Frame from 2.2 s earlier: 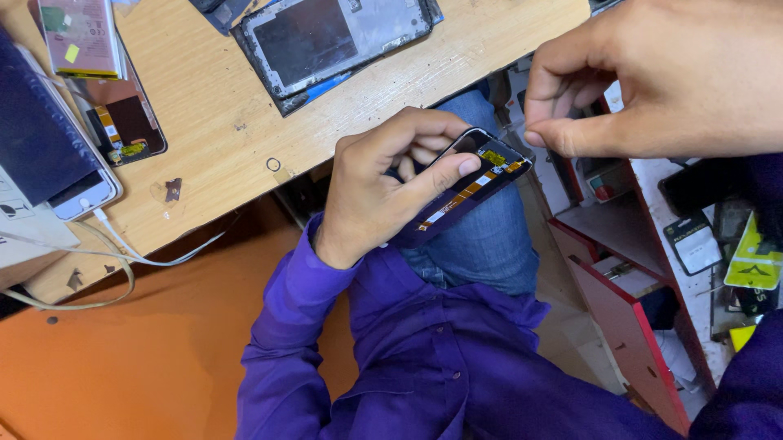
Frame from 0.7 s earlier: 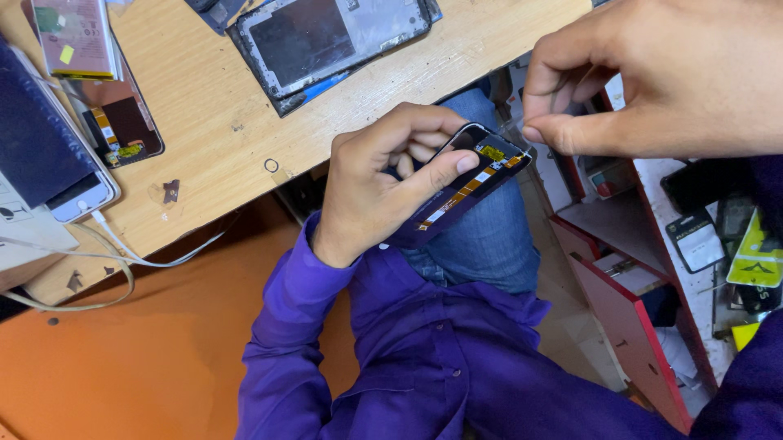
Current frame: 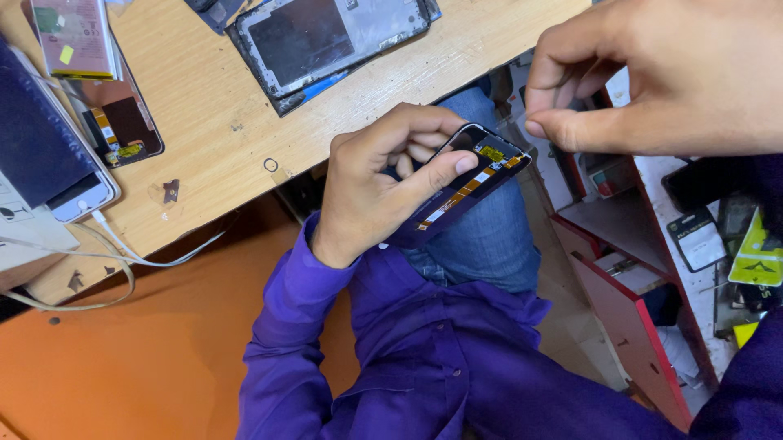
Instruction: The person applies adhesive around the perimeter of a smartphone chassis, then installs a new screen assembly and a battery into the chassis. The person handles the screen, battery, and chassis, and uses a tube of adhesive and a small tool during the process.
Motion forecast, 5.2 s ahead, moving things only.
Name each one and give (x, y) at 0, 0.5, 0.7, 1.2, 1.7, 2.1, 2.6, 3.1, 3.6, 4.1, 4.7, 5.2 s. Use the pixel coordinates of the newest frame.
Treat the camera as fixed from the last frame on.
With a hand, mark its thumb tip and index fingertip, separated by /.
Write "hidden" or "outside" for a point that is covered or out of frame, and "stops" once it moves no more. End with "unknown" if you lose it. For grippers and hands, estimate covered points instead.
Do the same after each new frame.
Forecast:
new phone screen assembly: (466, 183) (467, 182) (467, 182) (466, 182) (467, 183) (468, 184) (469, 182) (467, 182) (468, 182) (460, 179) (448, 180) (465, 187)
left hand: (466, 163)/(459, 127) (467, 162)/(460, 126) (467, 163)/(459, 124) (466, 164)/(458, 125) (468, 165)/(460, 126) (468, 164)/(460, 128) (469, 163)/(461, 127) (468, 164)/(459, 125) (468, 162)/(458, 124) (467, 155)/(454, 118) (458, 148)/(438, 116) (448, 175)/(419, 142)
right hand: (538, 138)/(543, 120) (540, 139)/(547, 122) (539, 141)/(545, 126) (530, 145)/(542, 127) (536, 138)/(545, 123) (537, 137)/(543, 123) (537, 139)/(544, 125) (537, 137)/(539, 125) (528, 146)/(529, 126) (525, 158)/(519, 127) (492, 148)/(484, 125) (505, 185)/(544, 141)

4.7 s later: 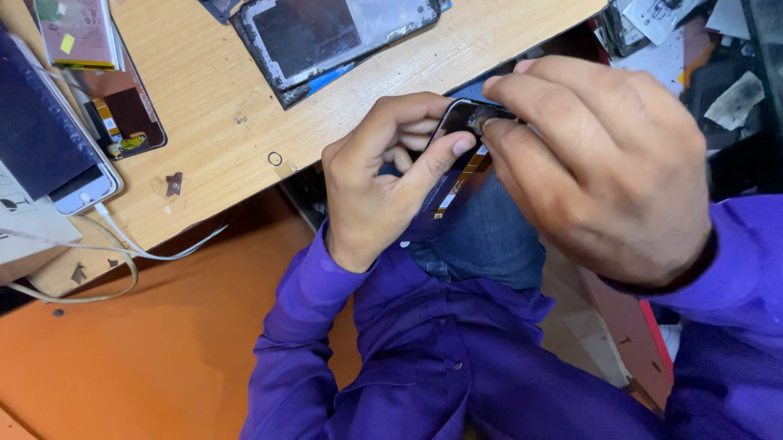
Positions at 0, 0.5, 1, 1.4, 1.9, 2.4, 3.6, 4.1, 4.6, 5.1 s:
new phone screen assembly: (453, 175) (470, 182) (479, 193) (485, 221) (470, 188) (453, 209) (533, 180) (528, 2) (546, 4) (619, 33)
smartphone chassis frame: (339, 27) (339, 27) (339, 27) (339, 27) (339, 27) (339, 27) (339, 27) (339, 27) (308, 49) (273, 79)
left hand: (464, 141)/(443, 107) (452, 169)/(423, 134) (472, 212)/(439, 171) (487, 229)/(466, 205) (468, 202)/(447, 169) (423, 225)/(419, 208) (326, 169)/(270, 95) (310, 128)/(240, 25) (292, 127)/(192, 19) (207, 136)/(193, 8)
right hand: (500, 142)/(492, 118) (512, 181)/(555, 135) (493, 190)/(575, 143) (502, 220)/(585, 156) (507, 179)/(576, 127) (516, 187)/(530, 154) (580, 225)/(494, 164) (519, 105)/(489, 3) (567, 99)/outside (614, 146)/(574, 19)

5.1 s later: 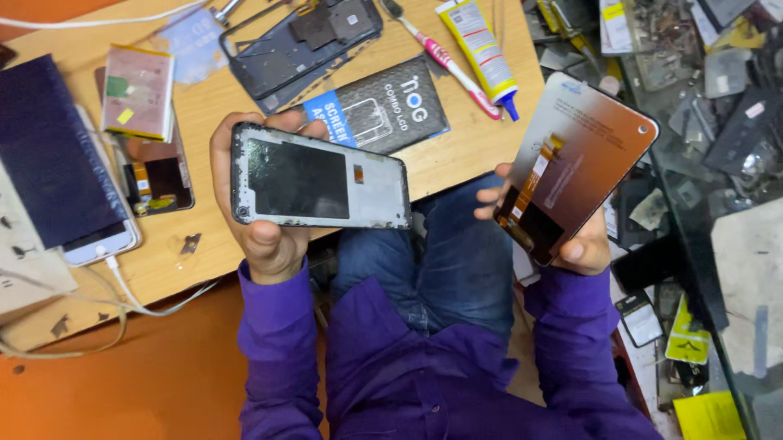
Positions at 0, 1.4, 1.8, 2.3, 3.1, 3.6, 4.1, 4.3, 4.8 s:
new phone screen assembly: (573, 169) (408, 178) (397, 181) (397, 179) (392, 171) (397, 181) (387, 172) (379, 172) (360, 169)
left hand: (270, 226)/(254, 116) (290, 226)/(279, 130) (290, 226)/(279, 131) (288, 227)/(275, 130) (293, 228)/(279, 136) (286, 229)/(272, 138) (291, 229)/(284, 141) (297, 224)/(289, 138) (323, 212)/(298, 131)
right hand: (575, 250)/(539, 151) (458, 235)/(429, 142) (448, 234)/(425, 133) (452, 234)/(430, 126) (446, 230)/(435, 117) (453, 230)/(432, 121) (441, 227)/(432, 118) (435, 230)/(429, 118) (414, 232)/(406, 132)

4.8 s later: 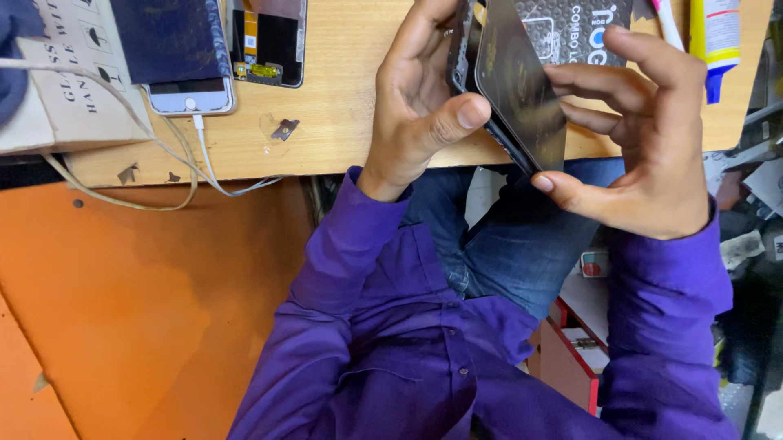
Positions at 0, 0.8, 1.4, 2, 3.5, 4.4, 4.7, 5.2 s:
new phone screen assembly: (520, 83) (508, 83) (504, 83) (501, 85) (479, 88) (535, 131) (559, 167) (562, 203)
smartphone chassis frame: (480, 88) (489, 101) (490, 93) (490, 94) (471, 95) (532, 134) (556, 170) (562, 200)
left hand: (480, 117)/outside (477, 111)/(470, 12) (475, 103)/(462, 11) (469, 103)/(462, 16) (439, 103)/(445, 5) (511, 129)/(504, 30) (539, 146)/(545, 77) (502, 186)/(504, 128)
right hand: (537, 185)/(622, 55) (523, 170)/(532, 83) (519, 174)/(528, 80) (519, 178)/(527, 85) (495, 187)/(504, 93) (516, 194)/(553, 137) (532, 208)/(580, 174) (622, 232)/(653, 202)

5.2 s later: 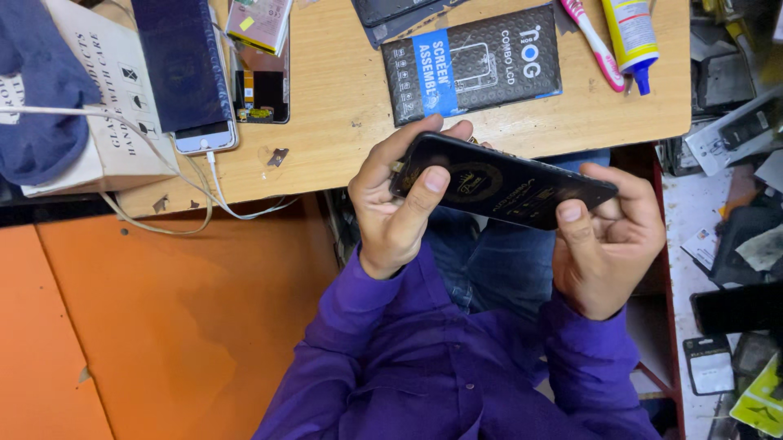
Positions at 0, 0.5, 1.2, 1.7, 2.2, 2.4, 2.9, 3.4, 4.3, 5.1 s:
new phone screen assembly: (504, 183) (512, 223) (532, 245) (533, 241) (519, 187) (517, 195) (512, 216) hidden hidden hidden
smartphone chassis frame: (504, 181) (512, 218) (531, 240) (532, 235) (519, 189) (517, 197) (512, 220) (515, 197) (505, 115) (484, 102)
left hand: (442, 172)/(436, 128) (435, 214)/(439, 180) (436, 245)/(460, 221) (442, 237)/(465, 206) (414, 204)/(421, 141) (446, 233)/(447, 208) (450, 235)/(457, 224) (431, 179)/(427, 159) (489, 180)/(474, 128) (469, 108)/(470, 85)
right hand: (568, 203)/(597, 175) (572, 231)/(616, 226) (600, 241)/(636, 233) (600, 239)/(637, 238) (591, 196)/(596, 182) (589, 191)/(580, 183) (594, 201)/(566, 180) (589, 206)/(596, 193) (569, 173)/(567, 164) (487, 95)/(487, 76)

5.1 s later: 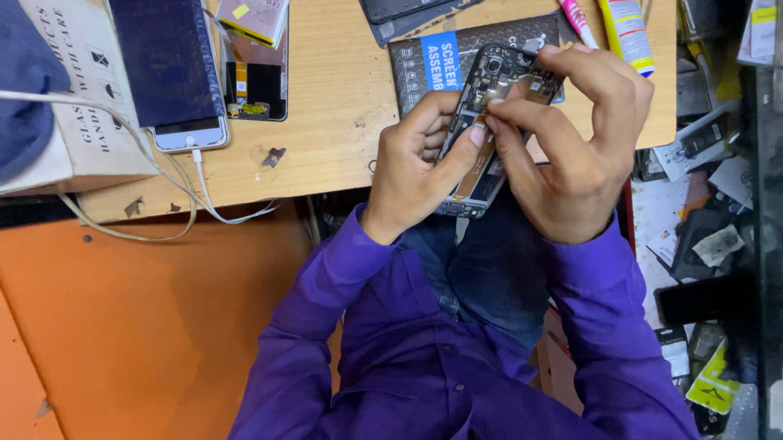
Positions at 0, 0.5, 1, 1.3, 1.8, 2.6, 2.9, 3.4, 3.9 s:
smartphone chassis frame: (495, 128) (480, 123) (484, 133) (484, 138) (483, 142) (463, 200) (459, 199) (460, 201) (457, 205)
left hand: (478, 132)/(478, 108) (471, 121)/(468, 108) (470, 128)/(468, 123) (470, 129)/(467, 125) (470, 134)/(470, 129) (458, 176)/(485, 176) (458, 177)/(485, 177) (463, 178)/(496, 176) (459, 186)/(489, 187)
right hand: (500, 122)/(506, 107) (491, 117)/(491, 109) (496, 118)/(521, 73) (481, 122)/(514, 47) (480, 130)/(523, 40) (479, 188)/(475, 156) (476, 191)/(468, 158) (483, 197)/(476, 162) (478, 190)/(473, 170)

